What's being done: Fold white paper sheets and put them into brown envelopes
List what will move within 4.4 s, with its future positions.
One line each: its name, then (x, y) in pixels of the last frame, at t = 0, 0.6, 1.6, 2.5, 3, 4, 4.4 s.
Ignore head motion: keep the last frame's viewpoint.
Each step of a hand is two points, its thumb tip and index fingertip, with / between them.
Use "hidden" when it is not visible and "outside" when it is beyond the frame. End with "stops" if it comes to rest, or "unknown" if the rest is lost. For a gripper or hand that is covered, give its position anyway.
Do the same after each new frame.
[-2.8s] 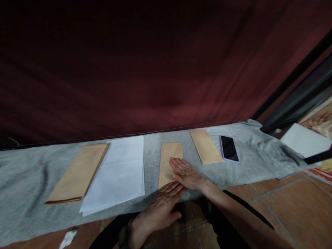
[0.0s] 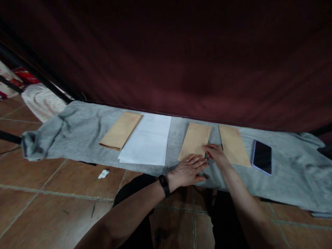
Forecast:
left hand: (206, 181)/(208, 166) (206, 191)/(208, 171) (200, 192)/(206, 173) (189, 170)/(194, 171) (201, 162)/(206, 155) (191, 152)/(187, 140) (186, 151)/(186, 140)
right hand: (202, 146)/(205, 152) (206, 145)/(205, 141) (198, 142)/(202, 134) (191, 175)/(189, 159) (187, 189)/(185, 169) (200, 177)/(193, 169) (206, 174)/(199, 167)

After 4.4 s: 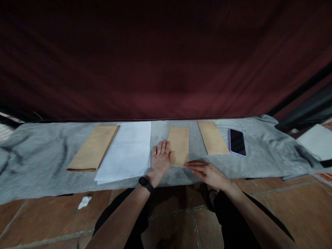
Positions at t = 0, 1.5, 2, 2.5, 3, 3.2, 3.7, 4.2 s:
left hand: (171, 154)/(170, 143) (177, 162)/(179, 151) (192, 172)/(193, 161) (195, 183)/(197, 166) (193, 185)/(194, 170) (191, 184)/(194, 171) (191, 181)/(191, 162) (175, 165)/(177, 152)
right hand: (192, 172)/(185, 167) (183, 164)/(180, 153) (183, 147)/(182, 140) (181, 138)/(184, 131) (169, 145)/(172, 135) (167, 147)/(168, 138) (180, 143)/(183, 134) (180, 161)/(182, 147)

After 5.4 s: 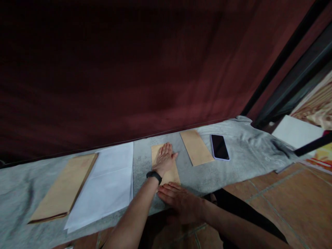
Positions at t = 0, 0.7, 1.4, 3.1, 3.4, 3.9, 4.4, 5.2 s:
left hand: (176, 154)/(172, 144) (182, 198)/(182, 181) (183, 212)/(182, 185) (171, 189)/(178, 179) (173, 193)/(179, 184) (188, 213)/(183, 186) (188, 217)/(183, 185) (184, 215)/(183, 186)
right hand: (166, 225)/(157, 195) (183, 168)/(180, 169) (181, 168)/(179, 172) unknown

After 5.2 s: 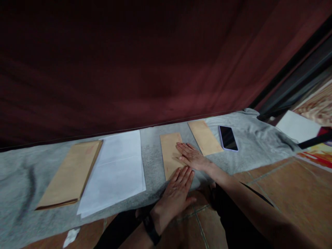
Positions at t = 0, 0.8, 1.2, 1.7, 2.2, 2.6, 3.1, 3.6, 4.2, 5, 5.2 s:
brown envelope: (173, 154) (173, 153) (175, 155) (174, 154) (174, 155) (174, 155) (174, 154) (175, 153) (175, 153) (171, 145) (174, 150)
left hand: (197, 200)/(195, 174) (194, 206)/(193, 178) (195, 208)/(196, 180) (195, 201)/(195, 180) (178, 181)/(173, 164) (172, 179)/(172, 162) (166, 177)/(164, 163) (177, 185)/(180, 168) (176, 177)/(175, 168) (174, 162)/(172, 160) (180, 168)/(179, 170)
right hand: (180, 159)/(175, 147) (184, 172)/(175, 163) (182, 158)/(178, 147) (182, 165)/(176, 153) (183, 164)/(179, 152) (172, 186)/(173, 166) (186, 184)/(188, 165) (179, 191)/(179, 171) (189, 172)/(188, 163) (186, 173)/(181, 156) (183, 179)/(176, 164)

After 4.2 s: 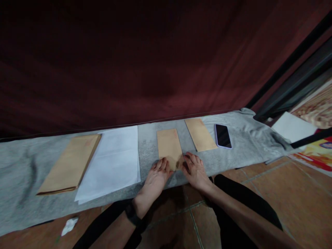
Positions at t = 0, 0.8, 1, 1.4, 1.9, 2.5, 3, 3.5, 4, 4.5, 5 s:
brown envelope: (170, 148) (165, 140) (169, 145) (169, 147) (168, 147) (168, 148) (168, 148) (168, 148) (169, 146) (192, 131) (198, 134)
left hand: (169, 171)/(169, 163) (167, 155)/(166, 154) (173, 162)/(172, 164) (165, 164)/(168, 174) (184, 188)/(175, 163) (176, 185)/(165, 164) (175, 183)/(162, 163) (171, 179)/(163, 162) (164, 166)/(157, 152) (180, 162)/(181, 155) (177, 166)/(182, 165)
right hand: (183, 166)/(183, 158) (178, 167)/(174, 150) (176, 173)/(170, 158) (174, 174)/(172, 161) (174, 187)/(172, 169) (175, 185)/(176, 164) (177, 184)/(173, 168) (177, 181)/(177, 166) (176, 172)/(176, 166) (195, 145)/(194, 152) (199, 147)/(201, 148)

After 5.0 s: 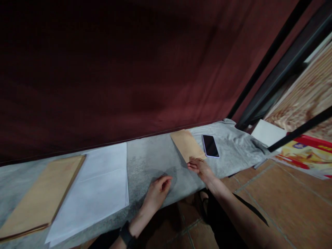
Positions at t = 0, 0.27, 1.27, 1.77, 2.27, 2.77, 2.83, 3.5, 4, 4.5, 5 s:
white paper sheet: (96, 187) (96, 187) (96, 187) (96, 187) (95, 184) (96, 184) (95, 184) (93, 182) (149, 176) (160, 169) (158, 169)
left hand: (169, 182)/(174, 181) (170, 184)/(175, 183) (170, 189)/(175, 187) (139, 186)/(133, 171) (115, 213)/(117, 188) (113, 213)/(118, 190) (112, 214)/(118, 190) (114, 199)/(121, 195) (178, 196)/(179, 194) (151, 180)/(149, 168) (142, 174)/(142, 163)
right hand: (190, 159)/(191, 160) (191, 158)/(193, 160) (194, 160)/(193, 162) (186, 167)/(183, 168) (177, 171)/(175, 171) (175, 172)/(174, 172) (175, 171)/(174, 172) (174, 172)/(173, 173) (173, 169)/(172, 170) unknown

